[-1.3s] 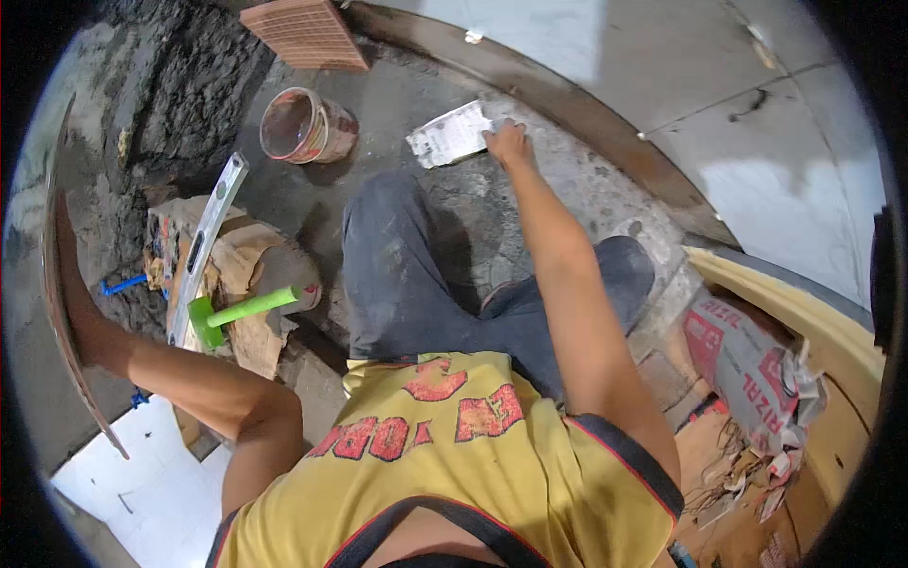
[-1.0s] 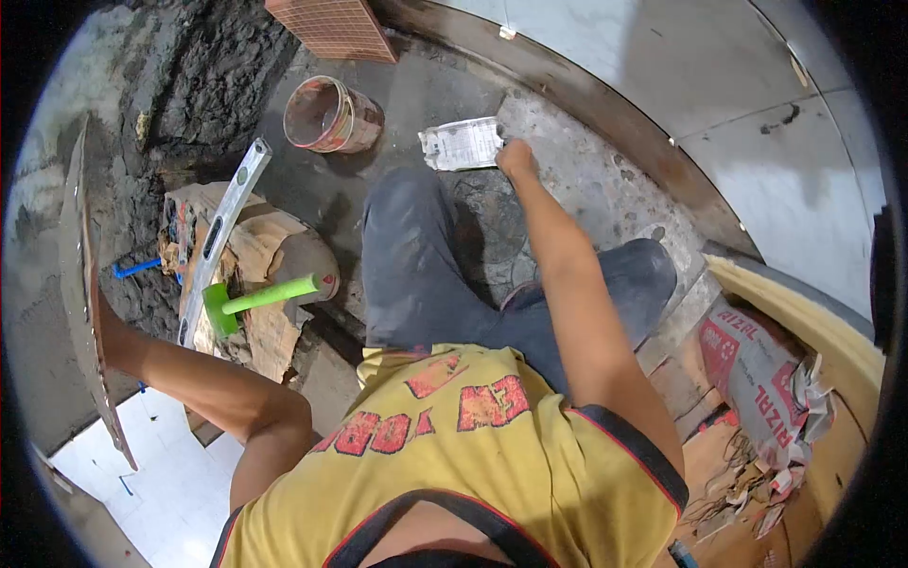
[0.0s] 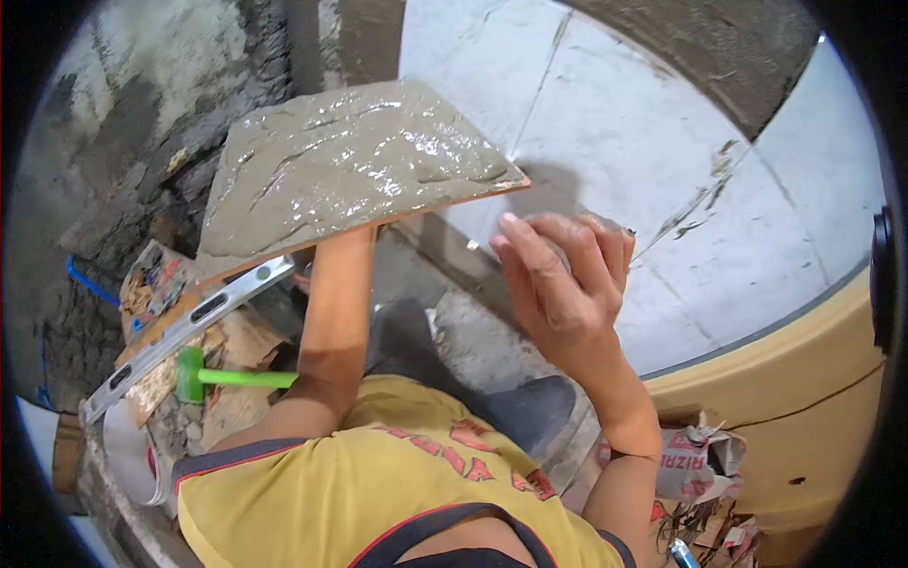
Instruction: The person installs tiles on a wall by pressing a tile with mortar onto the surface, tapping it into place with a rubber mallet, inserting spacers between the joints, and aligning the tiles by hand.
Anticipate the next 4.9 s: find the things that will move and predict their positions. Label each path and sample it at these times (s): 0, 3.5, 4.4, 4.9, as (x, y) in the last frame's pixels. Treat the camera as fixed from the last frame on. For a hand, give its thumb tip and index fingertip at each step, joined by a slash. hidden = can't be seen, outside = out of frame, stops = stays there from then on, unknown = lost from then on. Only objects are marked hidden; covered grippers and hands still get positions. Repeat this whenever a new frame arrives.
large white marble-pattern tile: (355, 163) (687, 17) (694, 6) (696, 6)
left hand: (292, 99)/(324, 75) (672, 21)/(637, 35) (686, 61)/outside (678, 59)/outside

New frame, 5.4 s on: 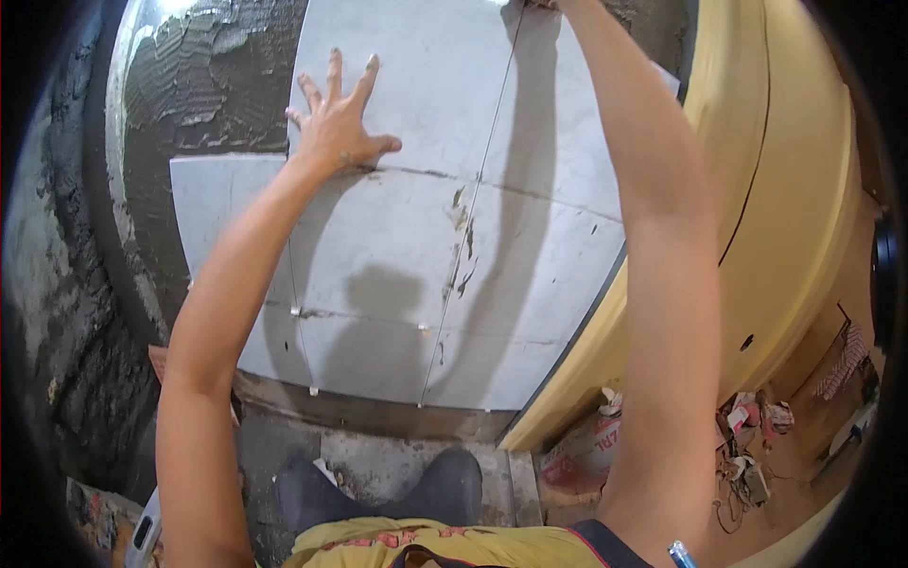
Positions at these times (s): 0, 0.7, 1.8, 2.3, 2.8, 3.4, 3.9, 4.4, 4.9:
green rubber mallet: outside outside outside outside (228, 519) (386, 311) (277, 86) (285, 111) (291, 94)
left hand: (391, 142)/(378, 59) (396, 143)/(378, 60) (424, 121)/(401, 46) (359, 191)/(348, 125) unknown
right hand: outside outside (400, 364)/(415, 358) (231, 490)/(227, 482) unknown

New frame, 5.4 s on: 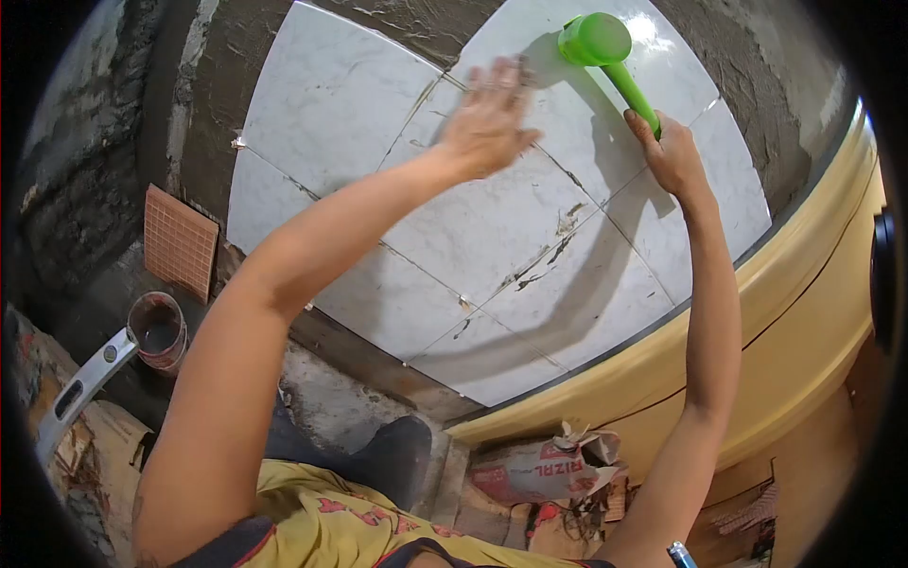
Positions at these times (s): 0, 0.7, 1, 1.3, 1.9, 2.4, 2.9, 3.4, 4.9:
green rubber mallet: (610, 64) (669, 148) (639, 86) (653, 83) (624, 78) (594, 62) (625, 69) (697, 175) (653, 144)
left hand: (543, 135)/(531, 76) (560, 134)/(542, 56) (569, 132)/(560, 52) (587, 126)/(572, 41) (590, 127)/(561, 39) (587, 128)/(522, 42) (587, 126)/(526, 42) (593, 135)/(583, 46) (578, 65)/(626, 43)
right hand: (628, 113)/(646, 136) (632, 127)/(641, 139) (624, 130)/(641, 148) (631, 126)/(642, 148) (624, 126)/(636, 145) (622, 117)/(637, 140) (622, 118)/(632, 135) (657, 149)/(664, 164) (630, 184)/(640, 205)

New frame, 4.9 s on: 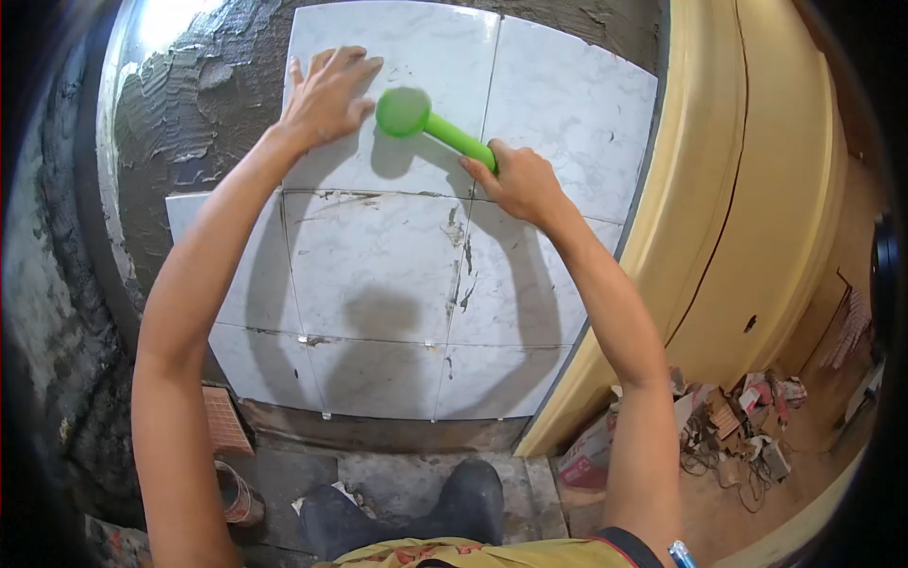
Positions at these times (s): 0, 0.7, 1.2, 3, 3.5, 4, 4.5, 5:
green rubber mallet: (430, 125) (432, 139) (452, 140) hidden (526, 464) (535, 474) (523, 501) (531, 500)
left hand: (360, 106)/(378, 55) (478, 26)/(493, 2) (410, 71)/(425, 35) unknown
right hand: (464, 164)/(498, 171) (474, 179)/(502, 182) (484, 186)/(515, 197) unknown

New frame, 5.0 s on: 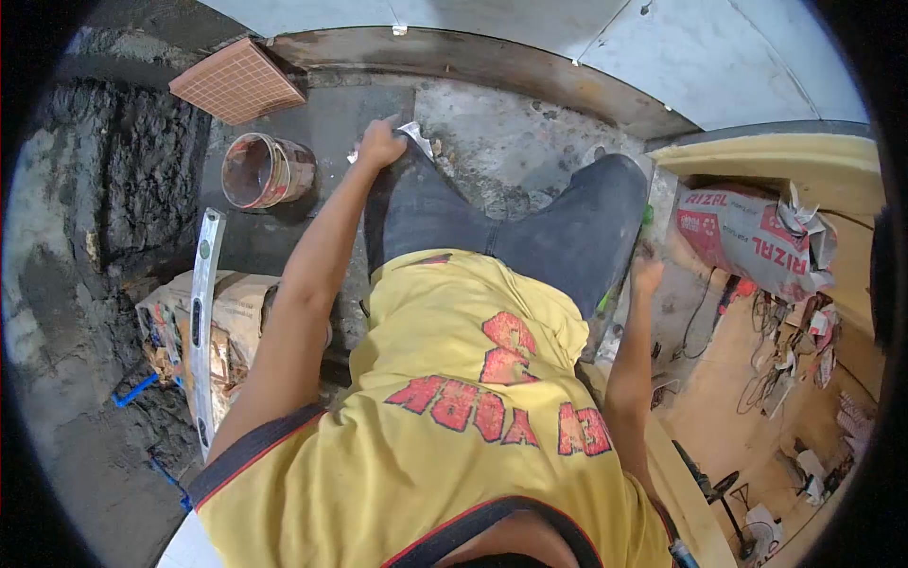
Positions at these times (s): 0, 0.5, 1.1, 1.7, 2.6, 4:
white printed cardboard scrap: (413, 138) (417, 142) (424, 134) (454, 163) (457, 159) (384, 133)
small folded white cardboard spacer: hidden hidden hidden hidden (477, 113) (488, 156)
left hand: (400, 134)/(394, 117) (403, 126)/(403, 120) (419, 98)/(420, 95) (457, 128)/(450, 123) (472, 133)/(461, 129) (480, 143)/(481, 146)
right hand: (639, 251)/(646, 241) (700, 262)/(705, 256) (439, 104)/(447, 97) (458, 114)/(461, 118) (479, 115)/(486, 117) (492, 138)/(491, 141)

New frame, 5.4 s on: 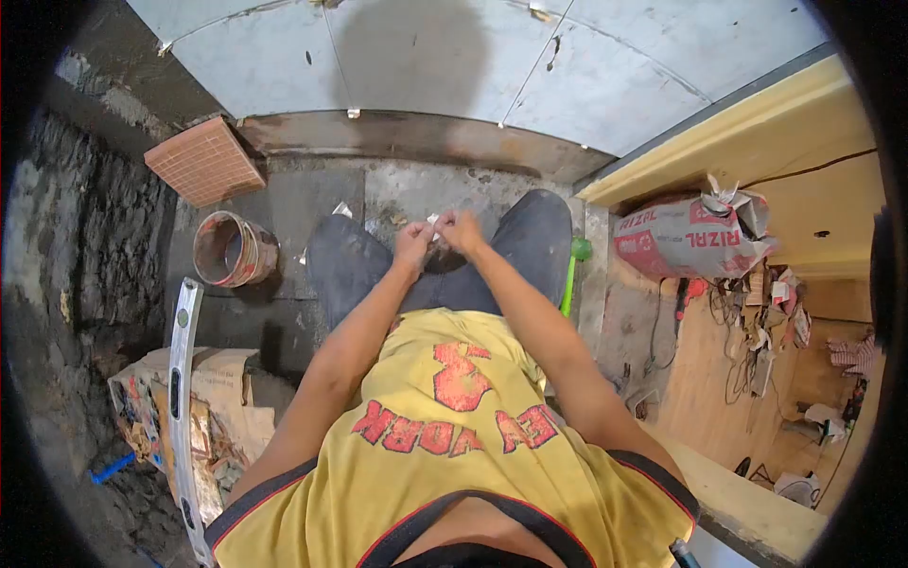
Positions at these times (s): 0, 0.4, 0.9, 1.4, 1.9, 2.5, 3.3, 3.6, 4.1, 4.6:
small folded white cardboard spacer: (433, 222) (433, 219) (434, 225) (448, 217) (470, 91) (367, 116) (422, 159) (385, 217) (398, 198) (415, 177)
left hand: (431, 225)/(432, 229) (427, 222)/(428, 218) (430, 223)/(432, 222) (427, 210)/(428, 213) (460, 89)/(464, 80) (350, 115)/(348, 115) (411, 164)/(409, 158) (379, 218)/(380, 215) (357, 275)/(359, 275) (412, 176)/(412, 171)
right hand: (434, 224)/(435, 227) (436, 225)/(429, 225) (432, 218)/(432, 221) (454, 195)/(452, 202) unknown

